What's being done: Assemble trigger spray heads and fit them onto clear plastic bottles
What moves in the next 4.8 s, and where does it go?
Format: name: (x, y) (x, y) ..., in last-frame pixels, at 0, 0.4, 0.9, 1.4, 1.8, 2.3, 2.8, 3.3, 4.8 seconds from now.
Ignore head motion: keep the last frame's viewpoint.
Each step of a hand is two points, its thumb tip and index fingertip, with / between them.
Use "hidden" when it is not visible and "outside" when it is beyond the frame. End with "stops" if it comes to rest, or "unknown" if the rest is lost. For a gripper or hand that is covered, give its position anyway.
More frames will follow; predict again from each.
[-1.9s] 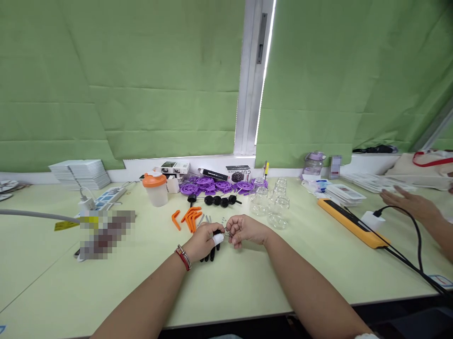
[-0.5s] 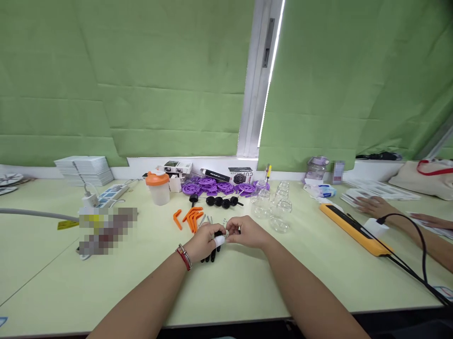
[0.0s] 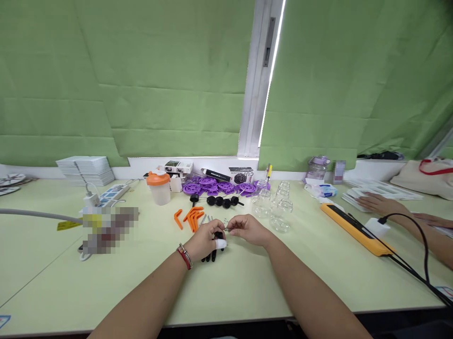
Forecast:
black plastic nozzle tube: (219, 235) (220, 234) (222, 235) (222, 235) (222, 235) (219, 234) (227, 250) (220, 244) hidden
left hand: (226, 243)/(224, 233) (227, 240)/(228, 225) (227, 240)/(226, 218) (227, 240)/(228, 218) (227, 241)/(228, 219) (224, 243)/(227, 218) (218, 231)/(221, 228) (228, 259)/(229, 230) (230, 238)/(232, 239)
right hand: (229, 233)/(228, 229) (228, 227)/(219, 219) (228, 223)/(230, 215) (223, 229)/(225, 222) (222, 232)/(224, 228) (223, 237)/(225, 235) (222, 240)/(224, 237) (222, 236)/(224, 237) (236, 245)/(232, 242)

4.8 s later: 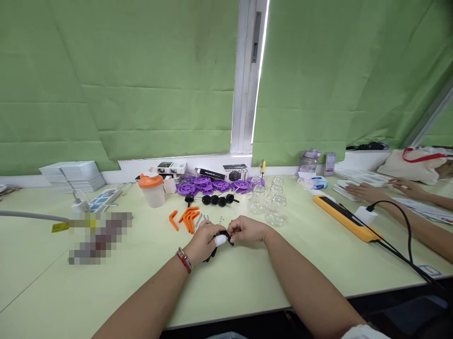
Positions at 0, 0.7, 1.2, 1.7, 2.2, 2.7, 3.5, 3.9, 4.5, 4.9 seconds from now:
left hand: (225, 237)/(228, 238) (223, 238)/(221, 240) (222, 238)/(218, 242) (222, 238)/(217, 241) (222, 239)/(220, 240) (222, 239)/(222, 239) (222, 238)/(217, 242) stops
right hand: (232, 243)/(228, 240) (230, 226)/(229, 227) (221, 232)/(221, 232) (223, 234)/(221, 233) (227, 223)/(224, 223) (233, 222)/(227, 216) (223, 235)/(218, 229) (226, 238)/(221, 231) (226, 242)/(223, 235) (217, 235)/(221, 232)

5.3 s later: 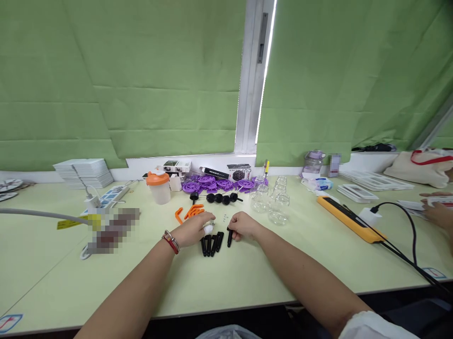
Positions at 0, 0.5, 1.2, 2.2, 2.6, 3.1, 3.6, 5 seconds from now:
black plastic nozzle tube: (230, 238) (226, 241) hidden hidden hidden hidden hidden (250, 214)
black plastic nozzle tube: (214, 246) (215, 246) hidden hidden hidden hidden hidden (243, 215)
black plastic nozzle tube: (209, 246) (211, 250) (210, 245) hidden hidden hidden hidden (239, 214)
black plastic nozzle tube: (204, 247) (205, 247) (207, 248) (241, 222) (238, 219) (237, 218) (237, 217) (235, 214)
left hand: (212, 229)/(218, 222) (213, 262)/(219, 235) (188, 223)/(191, 207) (191, 226)/(197, 211) (182, 217)/(183, 209) (173, 220)/(172, 210) (182, 221)/(179, 212) (182, 203)/(181, 199)
right hand: (227, 228)/(230, 228) (227, 231)/(228, 232) (202, 260)/(200, 236) (236, 227)/(234, 215) (234, 222)/(231, 211) (234, 222)/(231, 210) (234, 222)/(232, 207) (228, 234)/(230, 236)

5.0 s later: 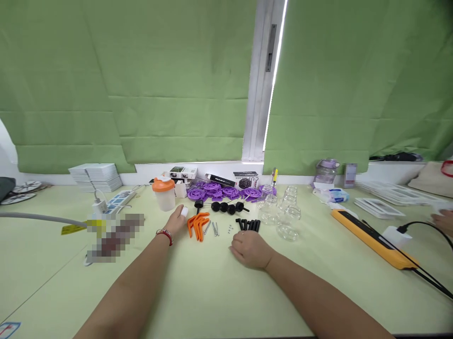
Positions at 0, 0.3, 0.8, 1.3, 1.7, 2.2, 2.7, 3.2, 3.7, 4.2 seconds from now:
black spray head with thin tube: (198, 204) (198, 204) (198, 204) (200, 203) (189, 191) (174, 198) (178, 200) (197, 209) (209, 223) (210, 227)
orange trigger lever: hidden hidden hidden hidden hidden (188, 222) (173, 244) (239, 202) (241, 215) (241, 217)
right hand: (233, 248)/(235, 249) (228, 255)/(234, 257) (229, 252)/(232, 254) (229, 250)/(231, 253) (214, 246)/(210, 241) (185, 241)/(185, 242) (192, 259)/(183, 252) (243, 217)/(244, 216) (246, 230)/(248, 229) (244, 233)/(245, 232)

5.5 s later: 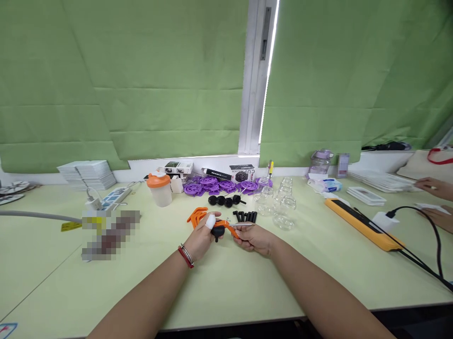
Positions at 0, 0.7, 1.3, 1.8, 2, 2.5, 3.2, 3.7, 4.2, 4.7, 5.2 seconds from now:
black spray head with thin tube: (217, 231) (211, 226) (190, 213) (192, 216) (194, 216) (198, 218) (220, 235) (221, 236) stops
orange trigger lever: (226, 225) (220, 220) (200, 209) (202, 210) (204, 210) (208, 211) (230, 231) (231, 232) (233, 232) (234, 235) (239, 247)
small metal spring: (214, 221) (214, 221) (214, 221) (218, 226) (219, 230) (218, 238) (224, 215) (223, 219) (224, 222) (225, 224) hidden
left hand: (215, 215)/(221, 216) (210, 212)/(216, 213) (187, 204)/(192, 204) (190, 206)/(194, 205) (192, 207)/(196, 206) (197, 207)/(202, 208) (222, 220)/(226, 225) (222, 221)/(226, 225) (224, 222)/(226, 227) (224, 222)/(227, 229) (221, 220)/(223, 228)
right hand: (233, 232)/(233, 235) (231, 230)/(232, 234) (219, 228)/(217, 231) (226, 237)/(222, 241) (228, 247)/(225, 250) (222, 259)/(222, 261) (225, 211)/(225, 209) (224, 213)/(225, 211) (223, 215)/(226, 214) (223, 216)/(227, 215) (220, 231)/(220, 233)

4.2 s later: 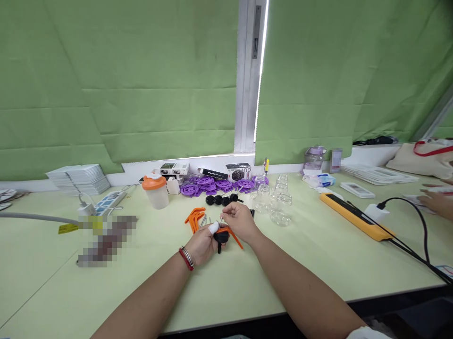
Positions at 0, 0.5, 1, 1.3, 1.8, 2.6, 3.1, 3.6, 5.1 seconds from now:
black spray head with thin tube: (221, 237) (222, 239) (219, 238) (219, 235) (225, 245) (208, 222) (205, 221) (202, 220) (202, 217)
orange trigger lever: (231, 232) (232, 234) (237, 246) (216, 230) (212, 222) (205, 212) (203, 210) stops
black plastic nozzle tube: (251, 216) (251, 216) (251, 216) (251, 216) (251, 216) (251, 214) (252, 208) (221, 225) (215, 228)
left hand: (222, 222)/(224, 226) (222, 222)/(225, 229) (219, 220)/(221, 228) (216, 219)/(220, 225) (232, 243)/(229, 241) (211, 216)/(211, 215) (207, 214)/(208, 214) (204, 212)/(206, 214) (210, 221)/(202, 210)
right hand: (221, 215)/(223, 214) (221, 216)/(224, 215) (218, 231)/(218, 233) (223, 243)/(217, 234) (225, 242)/(217, 243) (254, 216)/(256, 215) (253, 213)/(255, 214) (228, 230)/(227, 231) (220, 235)/(212, 237)

